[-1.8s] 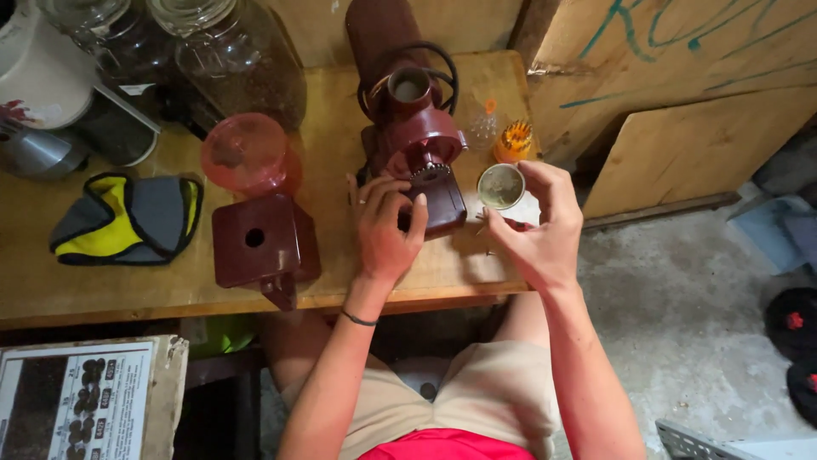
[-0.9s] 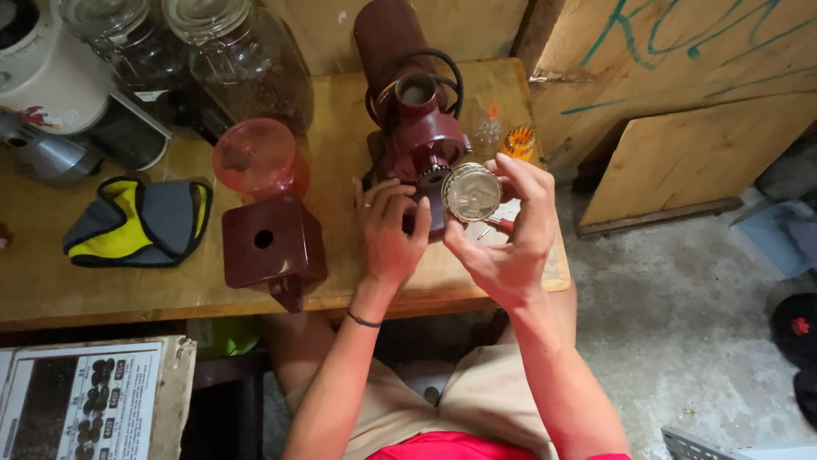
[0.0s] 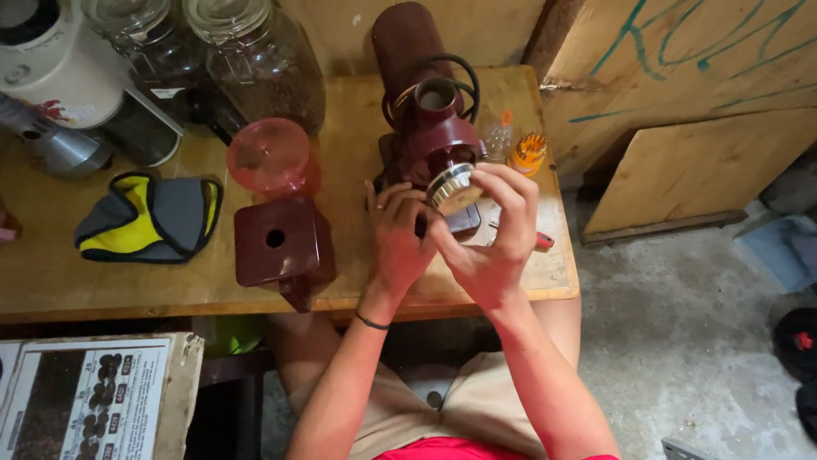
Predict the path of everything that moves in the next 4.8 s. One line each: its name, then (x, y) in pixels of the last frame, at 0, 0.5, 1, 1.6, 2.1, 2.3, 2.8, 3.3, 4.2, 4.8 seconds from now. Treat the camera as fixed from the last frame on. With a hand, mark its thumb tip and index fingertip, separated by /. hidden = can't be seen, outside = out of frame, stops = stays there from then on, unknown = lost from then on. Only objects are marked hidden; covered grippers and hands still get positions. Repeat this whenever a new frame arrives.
round silver ribbed adjustment knob: (454, 189) (445, 175) (451, 174) (450, 175) (451, 176) (450, 177) (455, 179) (453, 184) (559, 194) (592, 187)
left hand: (433, 210)/(423, 221) (443, 204)/(419, 213) (435, 207)/(423, 210) (421, 213)/(423, 211) (422, 215)/(426, 208) (432, 207)/(426, 211) (438, 216)/(428, 217) (406, 201)/(408, 197) (445, 194)/(404, 145) (467, 178)/(425, 131)
right hand: (433, 202)/(479, 171) (417, 180)/(469, 163) (428, 181)/(473, 159) (428, 183)/(474, 159) (438, 187)/(467, 162) (441, 189)/(469, 161) (443, 190)/(476, 166) (437, 197)/(480, 169) (580, 202)/(548, 195) (635, 177)/(573, 171)

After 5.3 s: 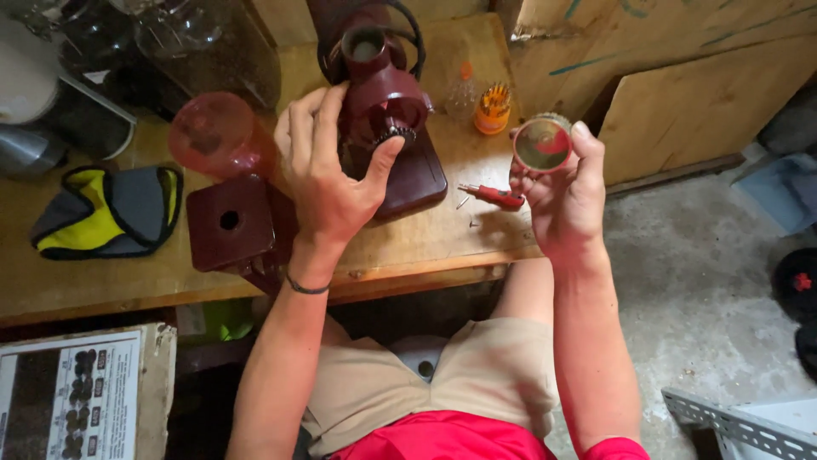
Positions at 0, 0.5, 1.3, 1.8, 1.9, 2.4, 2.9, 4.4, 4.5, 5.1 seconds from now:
round silver ribbed adjustment knob: (544, 143) (434, 153) (391, 134) (389, 132) stops
left hand: (398, 140)/(345, 88) (343, 144)/(338, 88) (376, 150)/(340, 88) (390, 148)/(339, 84) (389, 147)/(341, 85) (384, 146)/(336, 87) (369, 141)/(334, 83) (366, 141)/(334, 85) (367, 141)/(333, 87) (381, 140)/(332, 85)
right hand: (577, 127)/(525, 134) (416, 179)/(457, 126) (390, 151)/(418, 118) (415, 143)/(444, 87) (413, 132)/(431, 74) (371, 152)/(416, 112) (366, 136)/(409, 116) (359, 131)/(408, 107) (358, 131)/(410, 111) (366, 125)/(407, 122)

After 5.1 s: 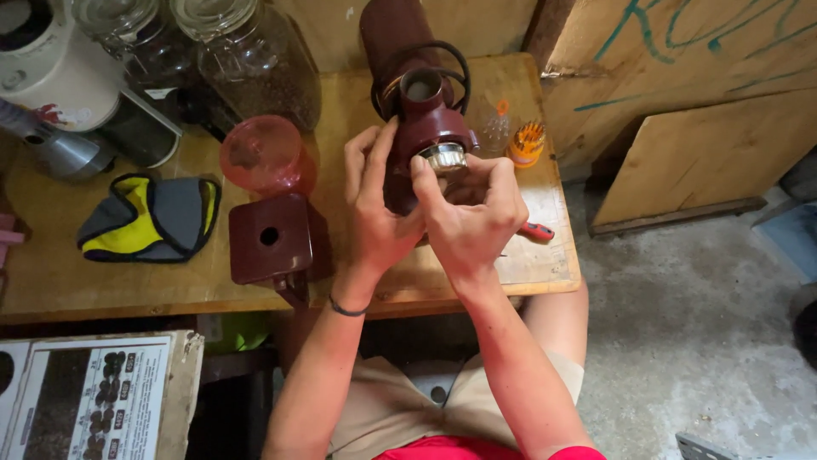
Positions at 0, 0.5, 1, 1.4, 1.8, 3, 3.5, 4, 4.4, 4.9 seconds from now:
right hand: (420, 157)/(459, 157) (407, 167)/(460, 161) (412, 164)/(459, 166) (460, 173)/(467, 160) (422, 180)/(449, 141) (428, 165)/(472, 139) (443, 173)/(468, 141) (444, 168)/(470, 153) (445, 172)/(469, 151) (446, 165)/(467, 143)

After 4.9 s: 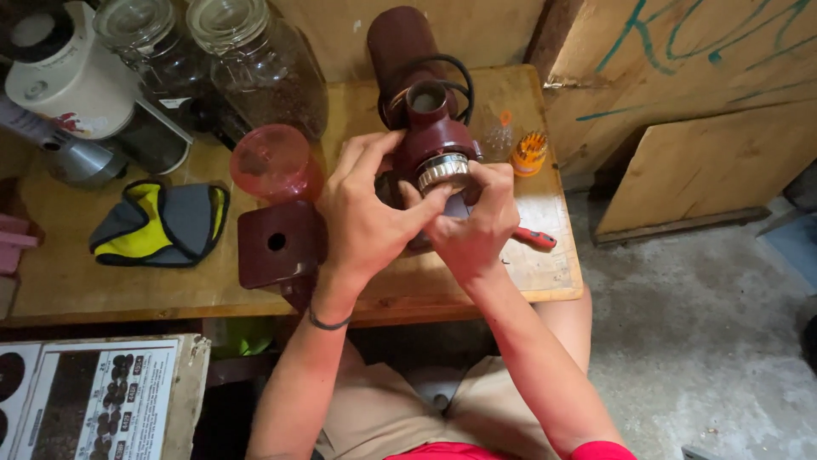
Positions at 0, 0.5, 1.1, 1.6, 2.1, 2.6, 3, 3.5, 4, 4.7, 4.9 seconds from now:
right hand: (450, 175)/(470, 153) (448, 189)/(453, 161) (447, 174)/(462, 148) (447, 177)/(466, 148) (440, 171)/(465, 154) (446, 179)/(464, 157) (444, 176)/(465, 161) (443, 181)/(467, 152) (445, 178)/(467, 156) (443, 181)/(462, 160) (447, 181)/(469, 159)

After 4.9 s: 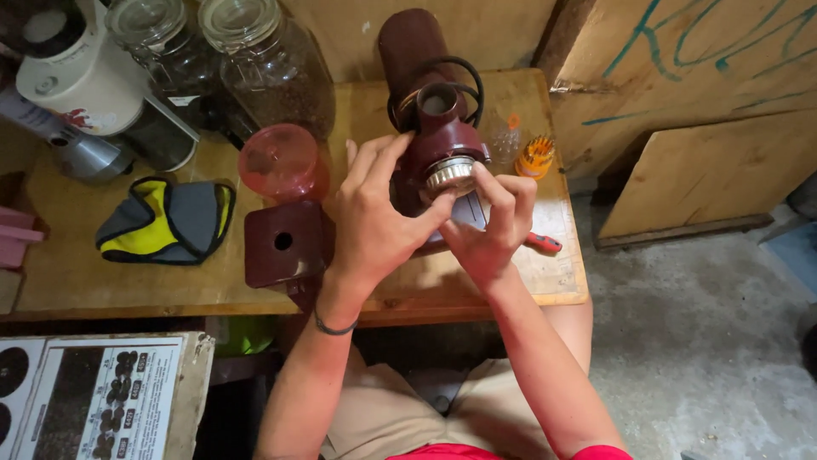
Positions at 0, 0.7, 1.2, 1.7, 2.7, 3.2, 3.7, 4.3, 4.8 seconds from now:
right hand: (457, 184)/(481, 162) (453, 182)/(477, 161) (448, 201)/(477, 156) (470, 180)/(488, 133) (508, 266)/(514, 272) (477, 219)/(479, 219) (463, 195)/(465, 191) stops

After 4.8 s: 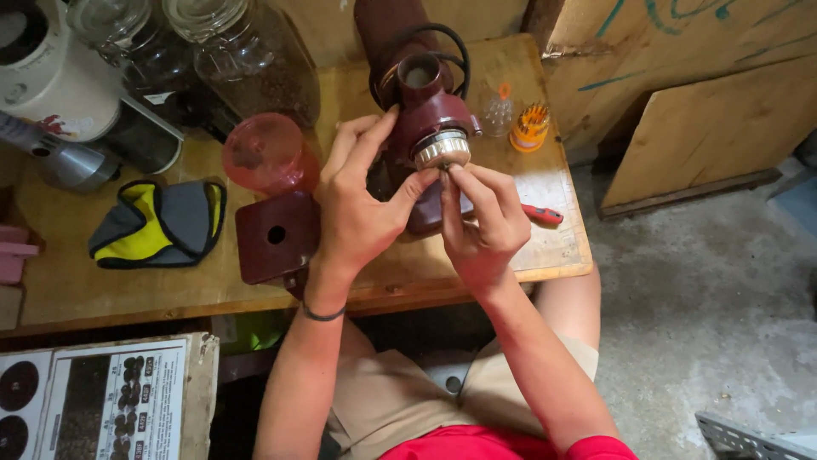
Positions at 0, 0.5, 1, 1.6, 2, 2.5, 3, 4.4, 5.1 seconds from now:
left hand: (435, 167)/(396, 104) (433, 175)/(393, 105) (441, 183)/(444, 119) (437, 178)/(457, 144) (432, 178)/(448, 146) (428, 183)/(445, 147) (429, 180)/(447, 145) stops

